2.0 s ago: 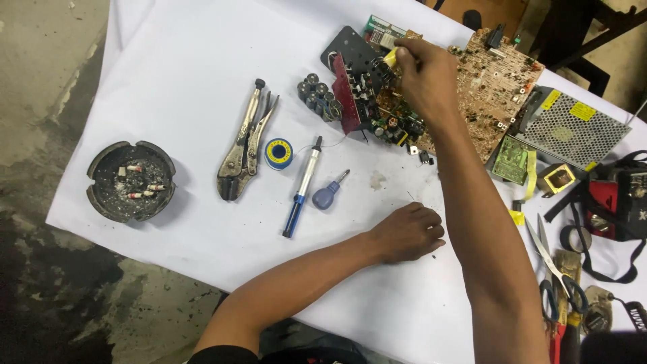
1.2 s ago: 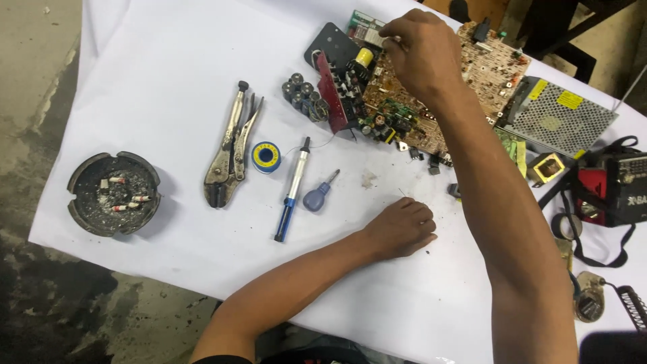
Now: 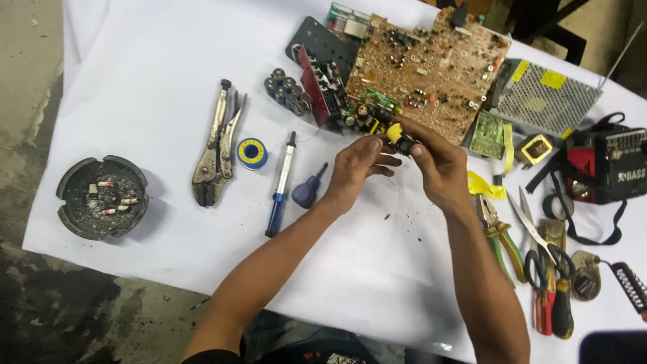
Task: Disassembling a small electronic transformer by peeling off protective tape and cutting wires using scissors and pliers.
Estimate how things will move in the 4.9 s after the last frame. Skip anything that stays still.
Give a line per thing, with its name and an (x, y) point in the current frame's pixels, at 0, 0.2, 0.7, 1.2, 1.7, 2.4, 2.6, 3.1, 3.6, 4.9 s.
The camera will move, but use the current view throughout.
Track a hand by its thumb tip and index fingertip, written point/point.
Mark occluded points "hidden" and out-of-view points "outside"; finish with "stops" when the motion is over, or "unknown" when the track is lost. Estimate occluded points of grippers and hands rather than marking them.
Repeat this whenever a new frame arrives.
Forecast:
small black transformer wrapped in yellow tape: (397, 135) (399, 157) (398, 159) (403, 162) (403, 168) (406, 183) (410, 183) (418, 188) (418, 184) (420, 183)
left hand: (377, 143)/(388, 139) (391, 152)/(398, 145) (394, 161)/(396, 148) (397, 162)/(404, 153) (396, 162)/(398, 162) (403, 177)/(407, 173) (407, 183)/(411, 169) (417, 200)/(420, 175) (418, 195)/(420, 168) (421, 202)/(418, 168)
right hand: (413, 145)/(403, 123) (410, 167)/(403, 149) (407, 168)/(414, 160) (409, 171)/(417, 168) (473, 188)/(476, 183) (499, 253)/(516, 232) (496, 257)/(512, 236) (420, 216)/(441, 185) (433, 191)/(418, 181) (429, 192)/(432, 182)

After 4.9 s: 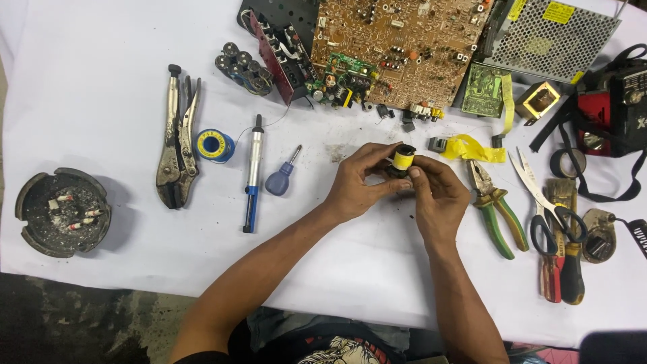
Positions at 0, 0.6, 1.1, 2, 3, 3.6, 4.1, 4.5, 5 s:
left hand: (405, 182)/(399, 144) (404, 183)/(399, 146) (403, 183)/(400, 147) (402, 188)/(405, 141) (398, 178)/(400, 148) (408, 184)/(410, 143) (401, 180)/(402, 149) (399, 180)/(395, 151) (399, 184)/(398, 159)
right hand: (414, 170)/(416, 158) (410, 168)/(415, 163) (405, 172)/(411, 172) (414, 175)/(420, 158) (408, 180)/(418, 166) (422, 178)/(420, 162) (414, 185)/(423, 166) (418, 176)/(421, 169) (417, 179)/(418, 176)

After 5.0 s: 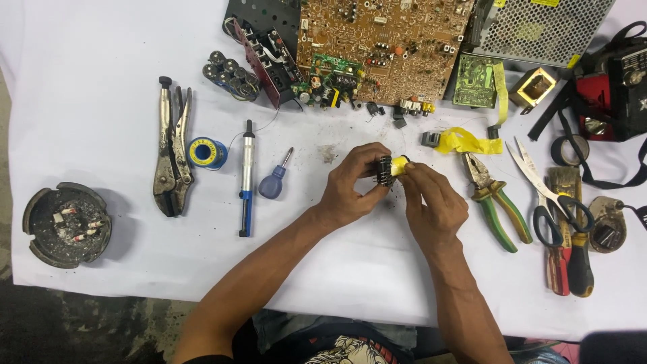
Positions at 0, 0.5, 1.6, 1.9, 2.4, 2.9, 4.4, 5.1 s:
small black transformer wrapped in yellow tape: (394, 167) (394, 171) (405, 172) (401, 175) (402, 175) (402, 179) (399, 174) (408, 174)
left hand: (389, 179)/(385, 154) (389, 181)/(385, 162) (391, 181)/(394, 149) (390, 183)/(398, 160) (393, 182)/(398, 161) (396, 188)/(397, 166) (397, 191)/(393, 171) (402, 194)/(395, 149)
right hand: (406, 173)/(406, 170) (404, 177)/(401, 176) (405, 182)/(422, 162) (402, 185)/(411, 170) (406, 180)/(408, 172) (411, 183)/(409, 178) (408, 180)/(407, 186) (411, 181)/(422, 168)

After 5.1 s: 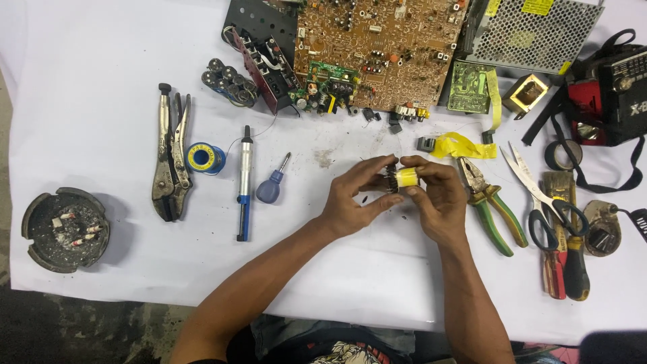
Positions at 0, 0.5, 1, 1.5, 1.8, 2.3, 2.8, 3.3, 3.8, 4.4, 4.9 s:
small black transformer wrapped in yellow tape: (403, 178) (403, 178) (402, 174) (401, 178) (400, 176) (396, 173) (397, 179) (399, 181) (405, 183) (402, 178) (391, 169)
left hand: (397, 198)/(390, 154) (396, 194)/(395, 163) (397, 193)/(391, 154) (395, 192)/(394, 164) (391, 190)/(391, 161) (391, 191)/(386, 166) (392, 192)/(389, 177) (392, 190)/(394, 172) (398, 187)/(405, 178) (393, 199)/(394, 162) (395, 188)/(386, 158)
right hand: (406, 186)/(417, 172) (403, 188)/(409, 172) (402, 186)/(410, 167) (404, 183)/(407, 183) (405, 182)/(407, 185) (403, 183)/(404, 186) (403, 183)/(414, 177) (404, 185)/(415, 175) (406, 190)/(416, 185) (412, 183)/(417, 174) (557, 221)/(558, 191)

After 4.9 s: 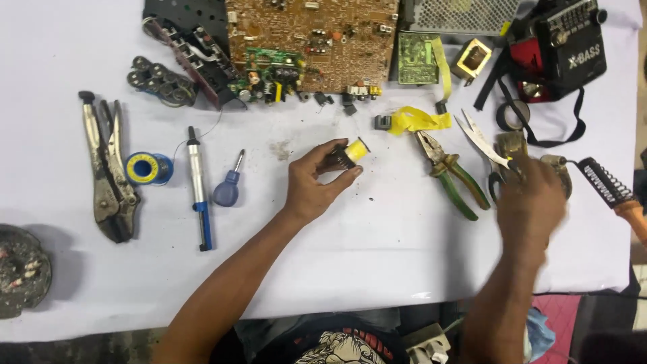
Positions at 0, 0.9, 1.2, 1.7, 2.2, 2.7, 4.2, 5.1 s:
small black transformer wrapped in yellow tape: (353, 153) (331, 135) (335, 136) (335, 135) (343, 138) (341, 135) (336, 135) (342, 139)
black handled scissors: (497, 159) (504, 178) (428, 208) (352, 220) (355, 218) (365, 214) (382, 217) (364, 213)
left hand: (359, 171)/(347, 142) (329, 153)/(329, 130) (328, 151)/(334, 128) (326, 147)/(340, 132) (335, 154)/(341, 125) (336, 153)/(338, 125) (332, 150)/(333, 121) (334, 153)/(339, 127)
right hand: (516, 180)/(514, 152) (506, 193)/(524, 181) (433, 237)/(430, 223) (411, 249)/(366, 250) (412, 247)/(361, 248) (423, 244)/(368, 253) (377, 262)/(367, 244) (410, 239)/(364, 251)

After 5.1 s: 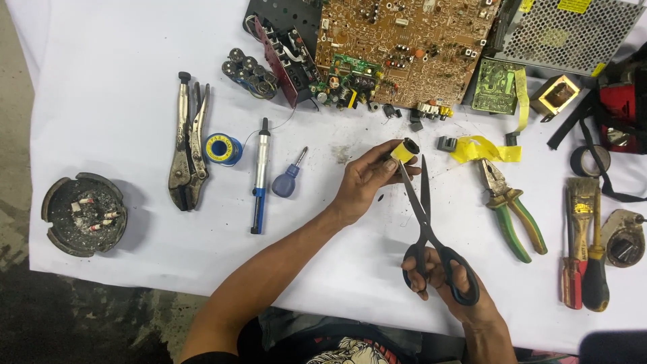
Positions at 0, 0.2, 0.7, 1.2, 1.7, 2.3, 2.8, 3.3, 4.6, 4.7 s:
small black transformer wrapped in yellow tape: (403, 153) (404, 152) (402, 152) (417, 172) (407, 155) (404, 157) (395, 158) (390, 157) (381, 160) (380, 162)
black handled scissors: (426, 229) (427, 230) (426, 229) (431, 215) (430, 234) (431, 233) (418, 234) (407, 236) stops
left hand: (394, 165)/(402, 140) (395, 165)/(402, 139) (397, 167)/(400, 138) (414, 188)/(416, 161) (399, 167)/(407, 145) (395, 164)/(406, 146) (384, 158)/(407, 158) (377, 158)/(404, 158) (364, 142)/(402, 171) (364, 142)/(401, 174)
right hand: (459, 264)/(404, 267) (462, 267)/(405, 271) (464, 265)/(404, 267) (448, 253)/(404, 245) (464, 272)/(407, 271) (470, 271)/(409, 276) (450, 270)/(424, 294) (433, 272)/(383, 271) (425, 274)/(391, 260) (429, 282)/(390, 267)

